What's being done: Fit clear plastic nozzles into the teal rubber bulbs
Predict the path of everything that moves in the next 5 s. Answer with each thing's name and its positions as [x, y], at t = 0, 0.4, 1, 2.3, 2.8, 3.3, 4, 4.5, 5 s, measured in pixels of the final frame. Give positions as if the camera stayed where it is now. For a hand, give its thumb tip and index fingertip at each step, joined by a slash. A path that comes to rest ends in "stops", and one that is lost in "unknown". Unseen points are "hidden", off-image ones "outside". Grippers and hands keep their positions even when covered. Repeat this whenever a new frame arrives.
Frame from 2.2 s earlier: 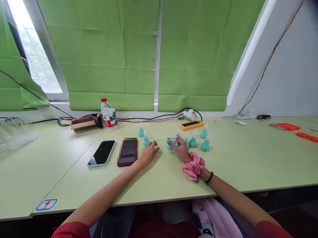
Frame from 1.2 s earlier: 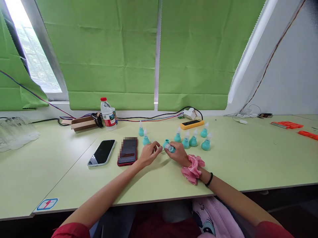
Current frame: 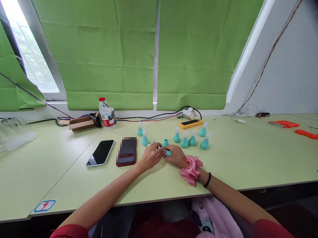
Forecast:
teal rubber bulb: [168, 153] [167, 154] [166, 154] [167, 155] [165, 159] [165, 158] [174, 143] stops
left hand: [164, 152]/[166, 150] [163, 153]/[162, 156] [163, 153]/[163, 154] [153, 147]/[158, 145] [165, 152]/[160, 160] [164, 149]/[158, 159] [159, 150]/[157, 146] [156, 151]/[157, 147] [155, 152]/[156, 147]
right hand: [164, 154]/[165, 154] [164, 155]/[166, 156] [164, 155]/[166, 156] [162, 157]/[165, 158] [161, 160]/[164, 162] [162, 159]/[161, 161] [174, 141]/[173, 140] [171, 142]/[169, 140] [170, 144]/[170, 139]

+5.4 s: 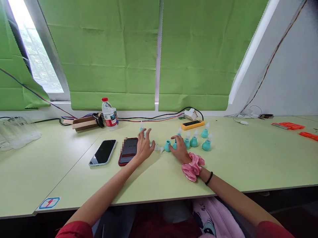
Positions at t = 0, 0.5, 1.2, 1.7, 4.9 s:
teal rubber bulb: [147, 139] [148, 137] [169, 151] stops
left hand: [153, 141]/[152, 131] [150, 138]/[150, 131] [159, 140]/[159, 147] [157, 139]/[154, 149] [160, 145]/[163, 146]
right hand: [171, 145]/[171, 140] [171, 145]/[171, 139] [168, 154]/[164, 147] [163, 154]/[164, 150] [169, 141]/[168, 153]

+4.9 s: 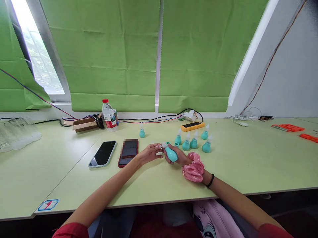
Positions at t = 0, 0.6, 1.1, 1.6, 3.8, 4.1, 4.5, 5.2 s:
teal rubber bulb: [171, 154] [170, 155] [168, 159] [167, 161] [166, 140] stops
clear plastic nozzle: [164, 145] [165, 148] [161, 152] [161, 155] [161, 152] hidden hidden hidden
left hand: [160, 146]/[163, 148] [155, 149]/[158, 151] [157, 145]/[159, 148] [164, 151]/[156, 157] unknown
right hand: [169, 143]/[168, 155] [169, 145]/[169, 158] [161, 158]/[166, 160] [160, 162]/[162, 163] [164, 135]/[165, 131] [174, 132]/[175, 126] [181, 132]/[179, 128] [183, 145]/[183, 145]

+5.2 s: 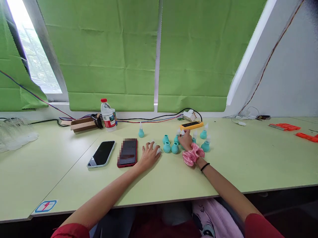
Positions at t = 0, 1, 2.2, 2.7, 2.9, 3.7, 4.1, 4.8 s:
teal rubber bulb: [184, 143] hidden [175, 159] [177, 149] [174, 148] [168, 159] [168, 159] [168, 155]
clear plastic nozzle: [182, 134] hidden [171, 149] [176, 141] [170, 144] [160, 151] [161, 151] [164, 146]
left hand: [160, 152]/[160, 147] [158, 150]/[156, 143] [156, 149]/[158, 150] [156, 148]/[158, 149] [158, 146]/[159, 149] [156, 140]/[153, 152] [155, 147]/[155, 146] [163, 148]/[162, 151]

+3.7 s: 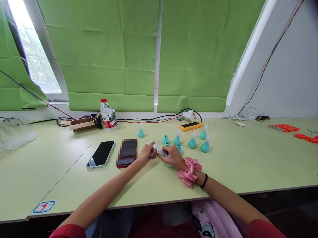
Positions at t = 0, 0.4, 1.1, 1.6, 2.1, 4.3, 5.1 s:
left hand: [155, 141]/[153, 153] [154, 148]/[155, 146] [163, 148]/[162, 152] [162, 147]/[161, 152] [162, 149]/[160, 153] [159, 148]/[158, 150] [155, 144]/[156, 148]
right hand: [158, 154]/[163, 156] [158, 152]/[162, 155] [159, 148]/[157, 148] unknown

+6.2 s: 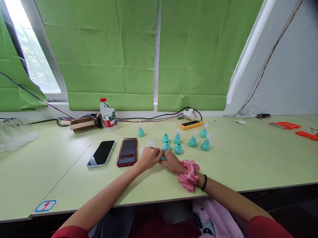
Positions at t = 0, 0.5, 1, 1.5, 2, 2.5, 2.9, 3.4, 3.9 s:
teal rubber bulb: [162, 157] [162, 158] [164, 156] [172, 147] [182, 138] [183, 140] [183, 146] stops
left hand: [163, 150]/[158, 159] [160, 146]/[155, 155] [157, 143]/[155, 154] [160, 152]/[158, 147] [159, 152]/[158, 150] [147, 143]/[146, 145] [145, 152]/[145, 148] [141, 149]/[146, 146] [151, 149]/[157, 146]
right hand: [158, 160]/[159, 162] [160, 161]/[161, 163] [161, 157]/[164, 160] [168, 146]/[169, 149] [185, 133]/[181, 132] [183, 135]/[183, 135] [182, 140]/[183, 140] [178, 136]/[183, 130] [175, 138]/[178, 133]

